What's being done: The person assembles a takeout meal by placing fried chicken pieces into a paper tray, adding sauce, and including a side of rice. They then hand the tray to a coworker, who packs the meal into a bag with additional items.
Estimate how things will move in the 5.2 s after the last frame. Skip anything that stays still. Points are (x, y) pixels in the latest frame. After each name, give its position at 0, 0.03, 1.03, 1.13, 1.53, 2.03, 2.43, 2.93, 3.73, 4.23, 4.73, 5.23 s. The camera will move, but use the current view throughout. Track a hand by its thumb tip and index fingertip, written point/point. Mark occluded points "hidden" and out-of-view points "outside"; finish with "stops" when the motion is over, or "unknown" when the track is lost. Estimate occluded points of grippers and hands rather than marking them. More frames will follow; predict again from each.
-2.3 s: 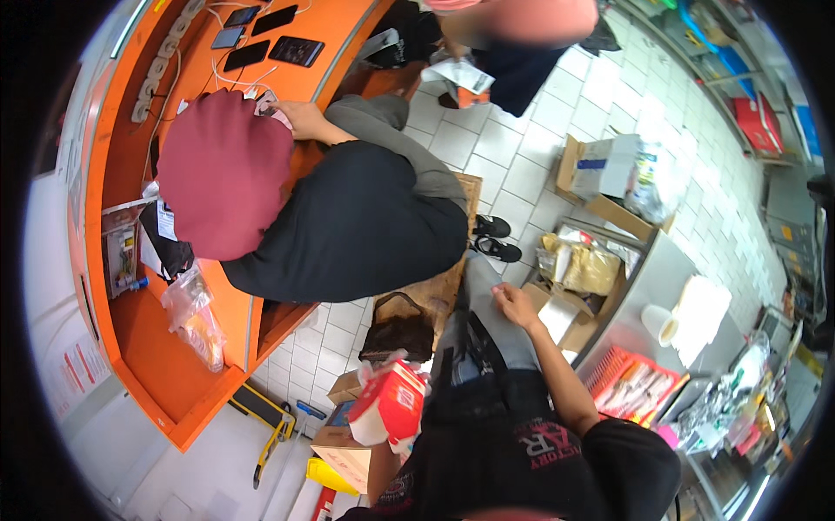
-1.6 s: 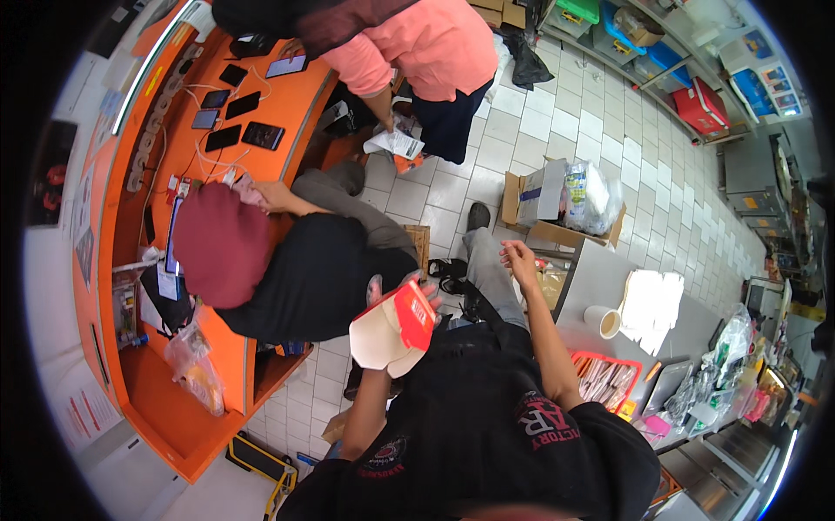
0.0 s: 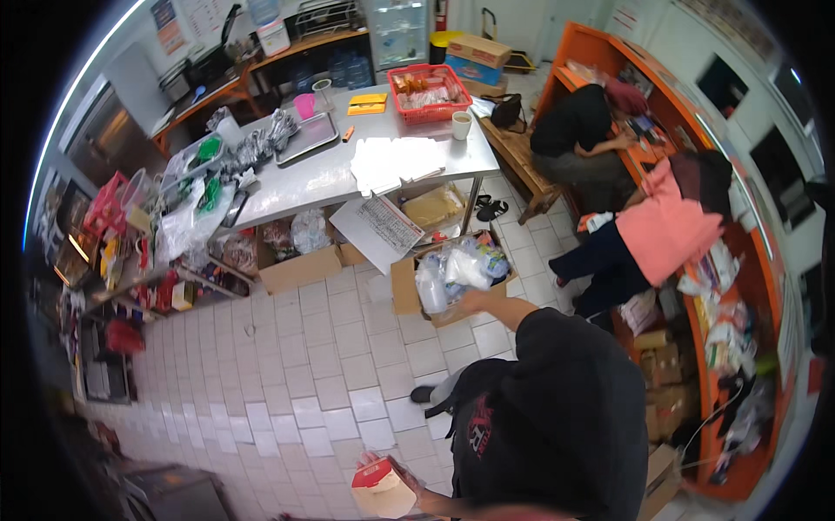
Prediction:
red and white paper takeout box: (384, 487) (378, 486) (172, 441) (162, 429) (122, 408) (109, 415) (93, 413) (82, 407) (77, 385) (63, 319) (58, 309) (58, 308)
left hand: (385, 465)/(367, 456) (375, 465)/(358, 455) (157, 453)/(165, 439) (147, 440)/(157, 429) (130, 443)/(136, 441) (116, 437)/(118, 437) (100, 420)/(101, 420) (101, 424)/(103, 424) (85, 398)/(89, 399) (87, 408)/(90, 411) (63, 340)/(65, 339) (57, 325)/(57, 323)
right hand: (455, 315)/(462, 314) (460, 312)/(469, 311) (156, 435)/(159, 432) (145, 418)/(149, 417) (114, 402)/(113, 402) (103, 407)/(102, 409) (87, 406)/(89, 406) (77, 400)/(78, 399) (71, 380)/(74, 378) (62, 324)/(62, 319) (54, 309)/(55, 306) (52, 312)/(53, 308)

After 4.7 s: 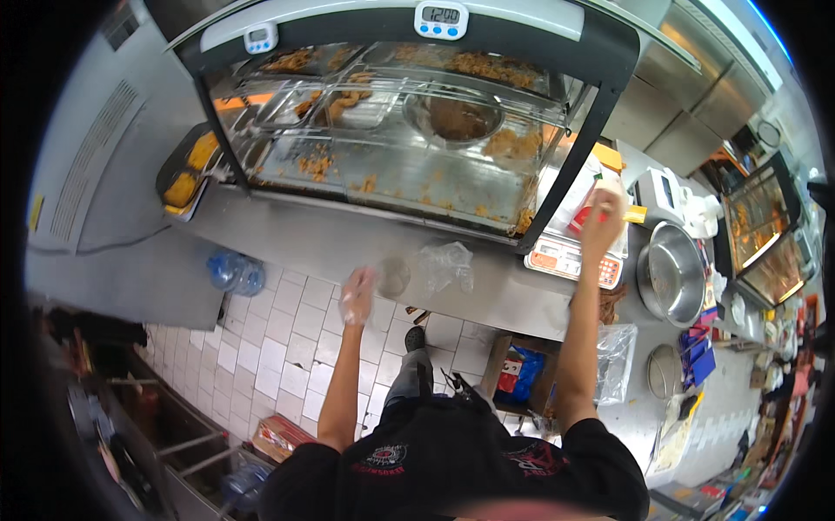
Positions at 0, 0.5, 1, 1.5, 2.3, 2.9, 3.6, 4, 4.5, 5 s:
sliding glass door of the food warmer: (450, 150) (441, 161) (390, 123) (357, 99) stops
left hand: (371, 273)/(372, 271) (462, 228)/(470, 219) (438, 193)/(429, 165) (405, 135)/(397, 121) unknown
right hand: (591, 195)/(601, 189) (516, 163)/(548, 166) (458, 193)/(469, 171) (593, 286)/(605, 277) (604, 290)/(603, 286) (565, 297)/(558, 293) (561, 299)/(555, 295) (566, 300)/(559, 296) (560, 304)/(553, 302) (560, 297)/(554, 294)

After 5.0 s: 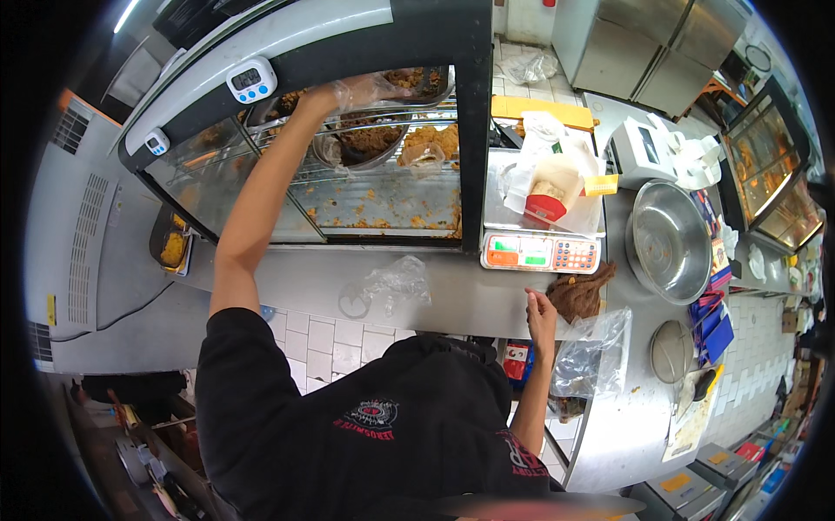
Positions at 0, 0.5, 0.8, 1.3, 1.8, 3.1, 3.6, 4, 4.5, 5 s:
handful of fried chicken pieces: hidden hidden (390, 92) (500, 162) hidden (549, 187) stops
left hand: (408, 84)/(397, 65) (386, 74)/(372, 51) (381, 92)/(391, 70) (506, 169)/(513, 155) (568, 191)/(567, 181) (312, 67)/(307, 60) (315, 57)/(307, 47) (327, 70)/(319, 55) (343, 79)/(334, 68) (364, 83)/(361, 69)
right hand: (531, 293)/(525, 289) (522, 294)/(516, 291) (531, 299)/(525, 300) (519, 299)/(512, 300) (536, 310)/(529, 309) (530, 310)/(523, 308) (526, 304)/(519, 303) (532, 310)/(525, 309) (522, 299)/(516, 299) (527, 303)/(520, 304)

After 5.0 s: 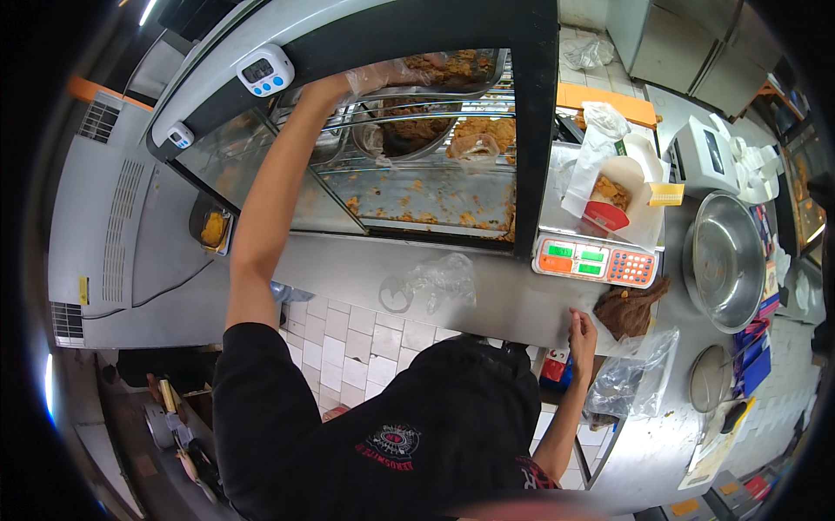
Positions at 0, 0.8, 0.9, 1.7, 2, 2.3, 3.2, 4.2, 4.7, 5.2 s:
left hand: (407, 65)/(402, 50) (443, 96)/(437, 67) (459, 113)/(457, 84) (616, 203)/(633, 193) (358, 75)/(354, 64) (349, 59)/(340, 52) (622, 198)/(634, 184) (416, 41)/(415, 32) (415, 40)/(417, 29) (456, 44)/(458, 32)
right hand: (575, 313)/(568, 311) (577, 308)/(571, 305) (578, 308)/(573, 305) (585, 320)/(579, 316) (597, 307)/(591, 302) (592, 301)/(586, 298) (590, 311)/(584, 308) (575, 322)/(568, 319) (576, 330)/(569, 328) (582, 311)/(576, 307)

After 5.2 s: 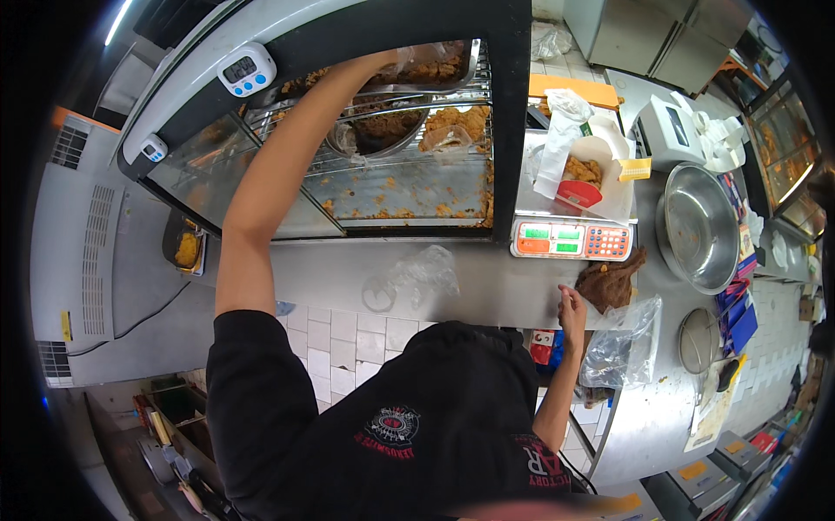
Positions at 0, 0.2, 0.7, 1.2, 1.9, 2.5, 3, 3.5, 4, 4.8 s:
red and white paper takeout box: (583, 173) (583, 173) (583, 173) (583, 173) (585, 175) (584, 174) (585, 174) (585, 174) (585, 175) (544, 262)
left hand: (423, 41)/(424, 30) (409, 37)/(408, 26) (529, 154)/(545, 145) (535, 225)/(556, 210) (364, 106)/(361, 73) (390, 51)/(391, 48) (441, 120)/(438, 104) (583, 184)/(586, 163) (450, 342)/(446, 335) (317, 382)/(316, 375)
right hand: (564, 290)/(558, 287) (563, 293)/(557, 290) (571, 301)/(566, 297) (583, 298)/(577, 294) (573, 208)/(617, 174) (569, 206)/(609, 174) (577, 217)/(614, 192) (569, 259)/(599, 232) (568, 215)/(611, 177) (525, 279)/(554, 252)

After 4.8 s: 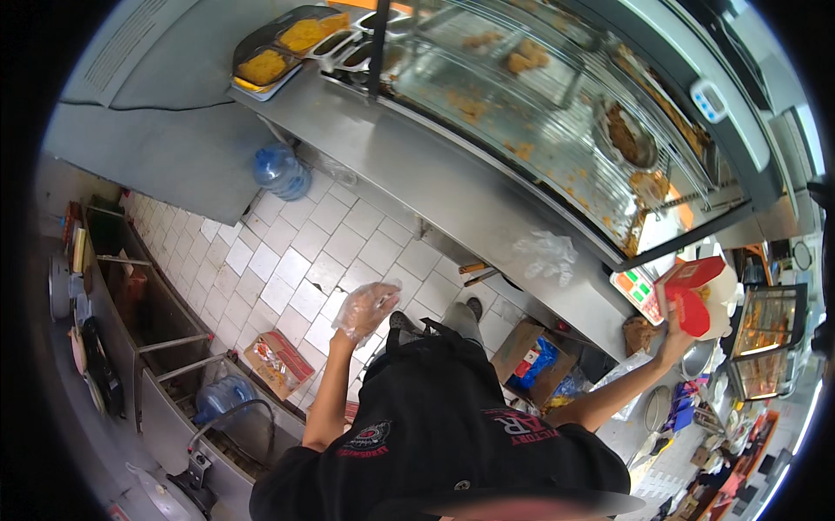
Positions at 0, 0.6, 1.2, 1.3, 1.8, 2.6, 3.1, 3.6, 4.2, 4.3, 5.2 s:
red and white paper takeout box: (701, 298) (319, 155) (263, 89) (266, 81) (268, 63) (276, 71) (275, 62) (280, 50) stops
plastic bag of red sauce: (335, 22) (335, 22) (335, 22) (335, 22) (336, 25) outside (303, 27) (278, 26) (280, 29) (280, 29) (271, 28)
left hand: (400, 299)/(396, 290) (334, 194)/(326, 162) (272, 113)/(266, 98) (268, 103)/(264, 88) (269, 91)/(269, 74) (279, 102)/(278, 76) (281, 92)/(275, 63) (286, 82)/(287, 50) (291, 75)/(288, 47) stops
right hand: (670, 302)/(682, 295) (331, 184)/(337, 137) (370, 32)/(374, 31) (385, 29)/(390, 30) (326, 33)/(339, 44) outside (317, 21)/(324, 22) (293, 21)/(297, 20) (296, 25)/(299, 22) (296, 25)/(298, 22) (286, 24)/(287, 22)

